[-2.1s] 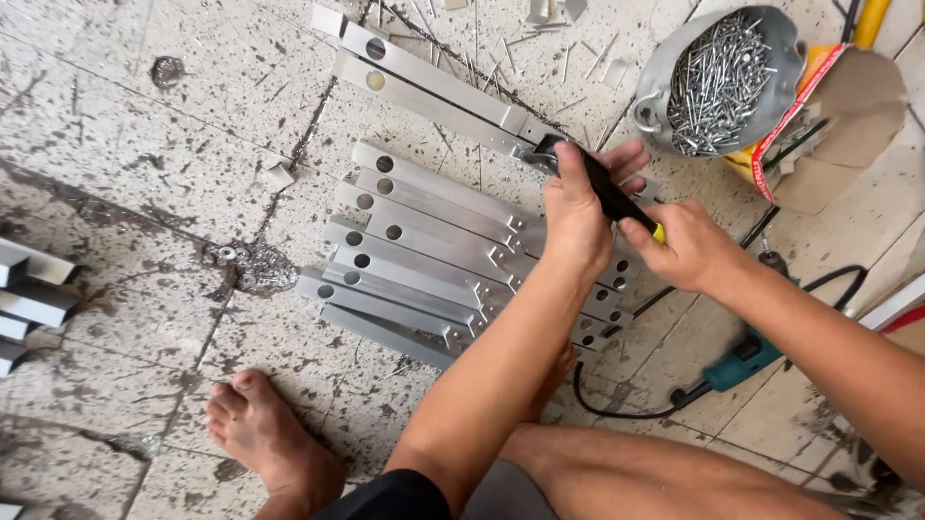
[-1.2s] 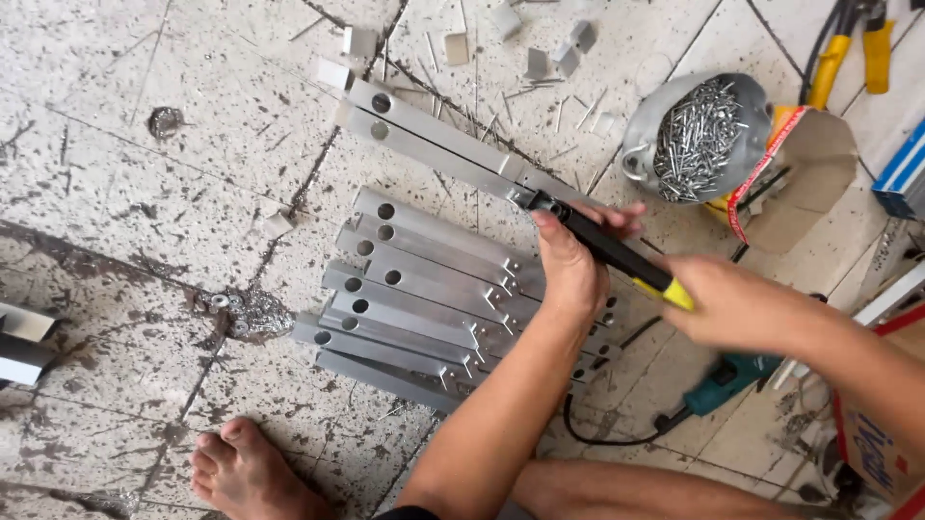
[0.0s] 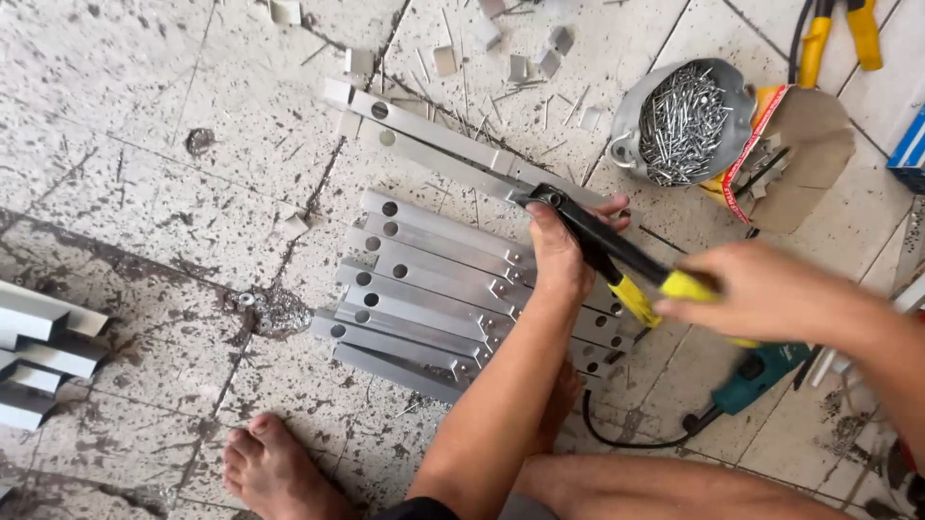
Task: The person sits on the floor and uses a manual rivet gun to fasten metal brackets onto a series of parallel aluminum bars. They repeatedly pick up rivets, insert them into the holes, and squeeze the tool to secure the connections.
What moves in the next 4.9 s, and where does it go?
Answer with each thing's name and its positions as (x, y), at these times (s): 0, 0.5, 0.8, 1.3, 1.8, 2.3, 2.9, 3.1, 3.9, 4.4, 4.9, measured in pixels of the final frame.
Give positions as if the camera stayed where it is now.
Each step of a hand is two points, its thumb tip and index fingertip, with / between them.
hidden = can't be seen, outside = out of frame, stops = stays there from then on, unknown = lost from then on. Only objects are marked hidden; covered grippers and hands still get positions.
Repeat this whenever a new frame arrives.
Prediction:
black rivet gun with yellow grips: (600, 243) (589, 238) (631, 192) (486, 247) (556, 305) (607, 352) (601, 342) (604, 342) (584, 298) (668, 233) (610, 219)
aluminum bar with holes and bracket: (494, 183) (499, 213) (501, 193) (505, 193) (503, 218) stops
aluminum bar with holes and bracket: (494, 159) (494, 159) (494, 159) (494, 159) (494, 159) (494, 159) (494, 159) (494, 159) (494, 159) (494, 159) (526, 153)
small silver rivet: hidden hidden hidden hidden hidden hidden (698, 146) (629, 201) (512, 235) (601, 161) (544, 159)
left hand: (527, 200)/(596, 220) (560, 227)/(608, 229) (652, 227)/(622, 185) (521, 257)/(465, 243) (581, 333)/(535, 285) (614, 396)/(558, 357) (605, 387)/(554, 345) (603, 386)/(559, 340) (638, 345)/(579, 292) (520, 170)/(515, 118) (520, 162)/(517, 150)
right hand: (674, 327)/(715, 324) (601, 284)/(627, 293) (672, 283)/(692, 294) (593, 240)/(588, 218) (606, 219)/(595, 212) (653, 128)/(660, 115) (705, 155)/(702, 143) (648, 200)/(632, 193) (644, 342)/(596, 254) (651, 313)/(623, 296) (624, 274)/(602, 282)

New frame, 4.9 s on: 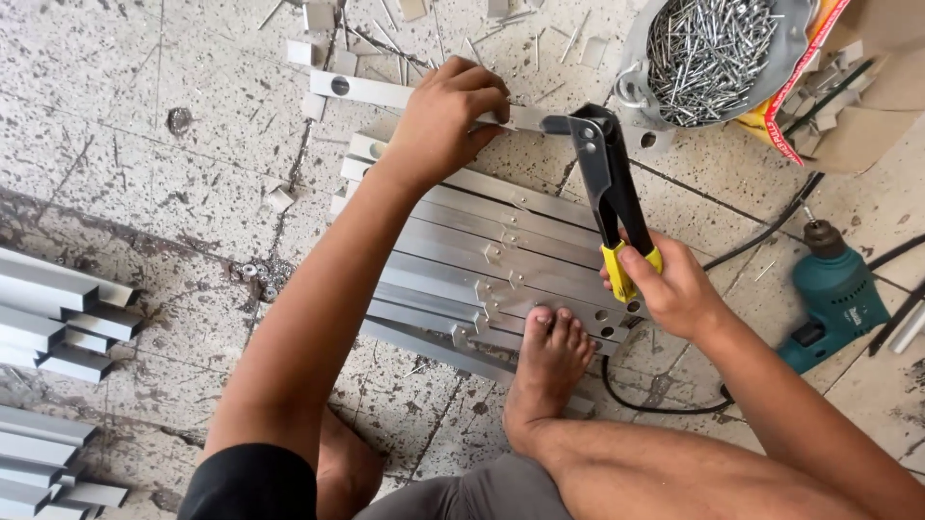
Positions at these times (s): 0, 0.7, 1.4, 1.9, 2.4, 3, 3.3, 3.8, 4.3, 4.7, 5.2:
black rivet gun with yellow grips: (610, 188) (575, 171) (563, 148) (548, 149) (545, 149) (552, 156) (550, 164) (553, 185) (551, 180) (768, 118) (723, 364)
aluminum bar with holes and bracket: (516, 117) (492, 113) (478, 113) (460, 111) (450, 102) (458, 115) (448, 114) (456, 137) (446, 155) (457, 183) (457, 183)
left hand: (506, 129)/(501, 117) (482, 123)/(483, 121) (482, 128)/(484, 102) (502, 88)/(571, 119) (496, 109)/(574, 135) (501, 120)/(585, 138) (490, 125)/(581, 147) (499, 139)/(586, 157) (501, 128)/(587, 156) (681, 214)/(667, 124) (393, 382)/(404, 374)
right hand: (623, 250)/(605, 257) (607, 226)/(596, 246) (598, 186)/(639, 187) (595, 204)/(633, 223) (589, 240)/(623, 245) (581, 235)/(611, 234) (653, 190)/(651, 170) (580, 262)/(609, 247) (587, 251)/(611, 249) (777, 249)/(753, 232) (535, 339)/(549, 331)

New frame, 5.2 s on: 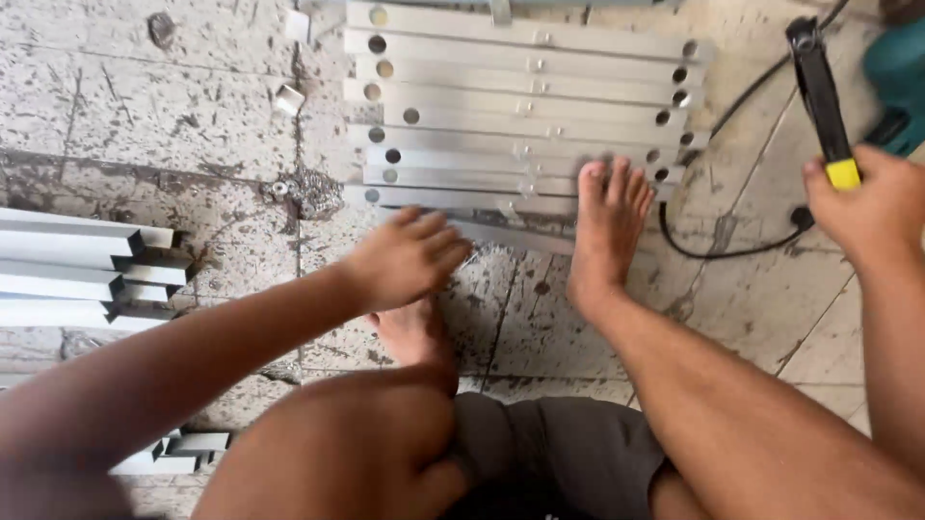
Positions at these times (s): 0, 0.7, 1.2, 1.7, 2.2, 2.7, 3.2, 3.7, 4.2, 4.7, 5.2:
black rivet gun with yellow grips: (821, 101) (746, 216) stops
aluminum bar with holes and bracket: (513, 237) (518, 226) (523, 208) (514, 209) (513, 212) (514, 211) (514, 210) (508, 252) stops
aluminum bar with holes and bracket: (513, 204) (513, 204) (513, 204) (513, 204) (513, 204) (513, 204) (513, 204) (504, 181) (516, 208) stops
left hand: (444, 263)/(453, 251) (496, 240)/(511, 230) (520, 216)/(524, 216) (518, 218)/(514, 221) (518, 226)/(516, 203) (517, 220)/(516, 205) (516, 223)/(519, 214) (498, 191)/(497, 186) (514, 212)/(507, 214) (514, 214)/(513, 210) (510, 208)/(521, 191)
right hand: (582, 185)/(595, 174) (554, 248)/(551, 228) (536, 217)/(546, 196) (523, 216)/(530, 201) (519, 220)/(525, 209) (520, 218)/(526, 215) (522, 223)/(529, 212) (520, 198)/(524, 182) (518, 216)/(525, 200) (522, 217)/(525, 201) (527, 209)/(527, 191)

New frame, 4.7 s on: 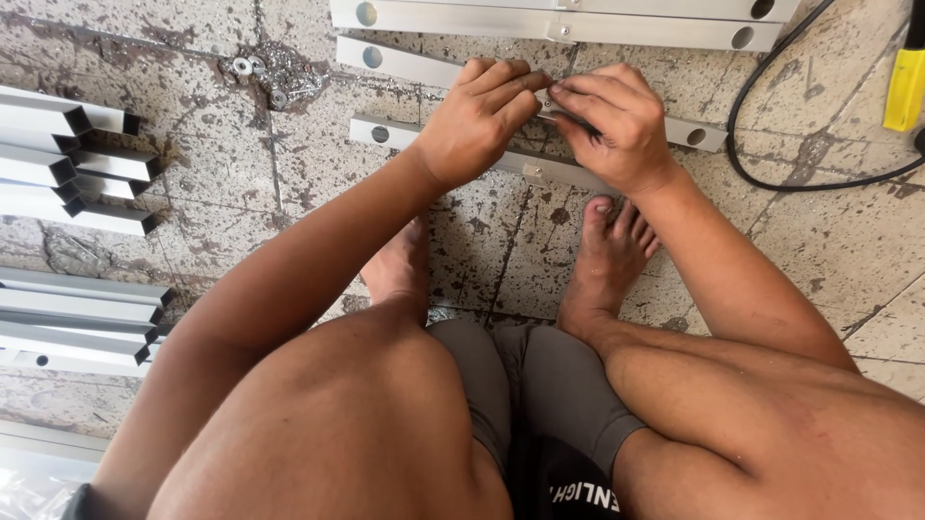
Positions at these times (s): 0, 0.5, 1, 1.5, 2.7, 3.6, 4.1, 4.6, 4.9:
aluminum bar with holes and bracket: (546, 101) (548, 92) (551, 87) (551, 89) (550, 85) (540, 107) (518, 133) stops
aluminum bar with holes and bracket: (558, 26) (558, 26) (558, 26) (558, 26) (558, 26) (558, 26) (556, 39) (550, 54) (546, 54)
left hand: (536, 105)/(535, 100) (533, 100)/(548, 70) (547, 100)/(549, 70) (542, 99)/(549, 76) (545, 90)/(544, 90) (534, 114)/(536, 101) (540, 40)/(544, 35) (543, 61)/(539, 63) (538, 60)/(541, 57)
right hand: (546, 111)/(553, 89) (555, 105)/(557, 75) (557, 96)/(562, 71) (559, 94)/(562, 71) (552, 90)/(558, 86) (547, 118)/(546, 103) (569, 47)/(578, 48) (552, 60)/(563, 35) (554, 57)/(557, 36)

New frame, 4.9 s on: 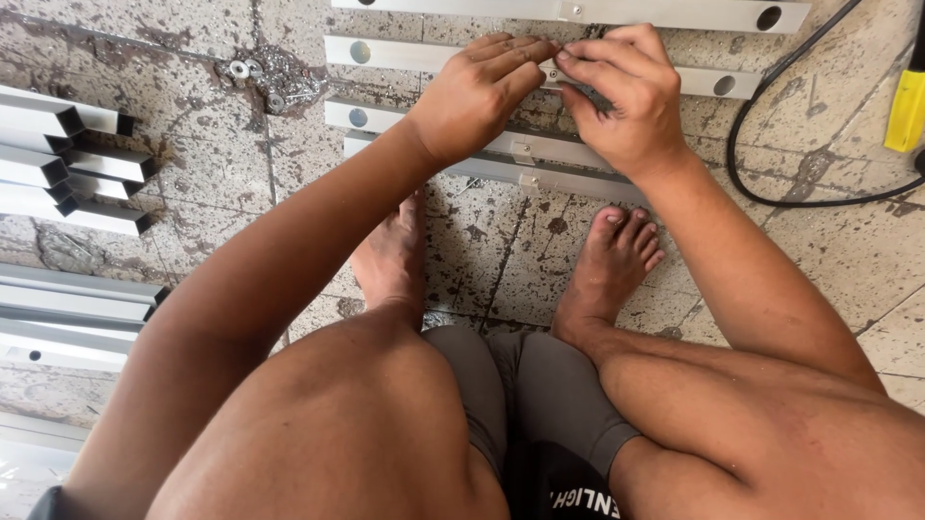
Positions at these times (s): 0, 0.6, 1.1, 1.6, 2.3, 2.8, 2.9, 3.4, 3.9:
aluminum bar with holes and bracket: (549, 71) (550, 72) (542, 95) (537, 109) stops
aluminum bar with holes and bracket: (569, 10) (569, 10) (569, 10) (561, 36) (558, 31) (560, 30) (558, 33) (554, 36) (544, 96)
left hand: (541, 78)/(544, 74) (542, 78)/(538, 73) (522, 101)/(540, 92) (561, 36)/(558, 32) (554, 30)/(536, 42) (554, 31)/(536, 44) (559, 29)/(542, 35) (532, 35)/(555, 11) (548, 6)/outside
right hand: (557, 74)/(561, 54) (549, 84)/(561, 52) (557, 113)/(559, 87) (557, 43)/(572, 37) (560, 40)/(565, 21) (559, 42)/(566, 19) (558, 43)/(567, 16) (568, 55)/(566, 24) (582, 9)/outside

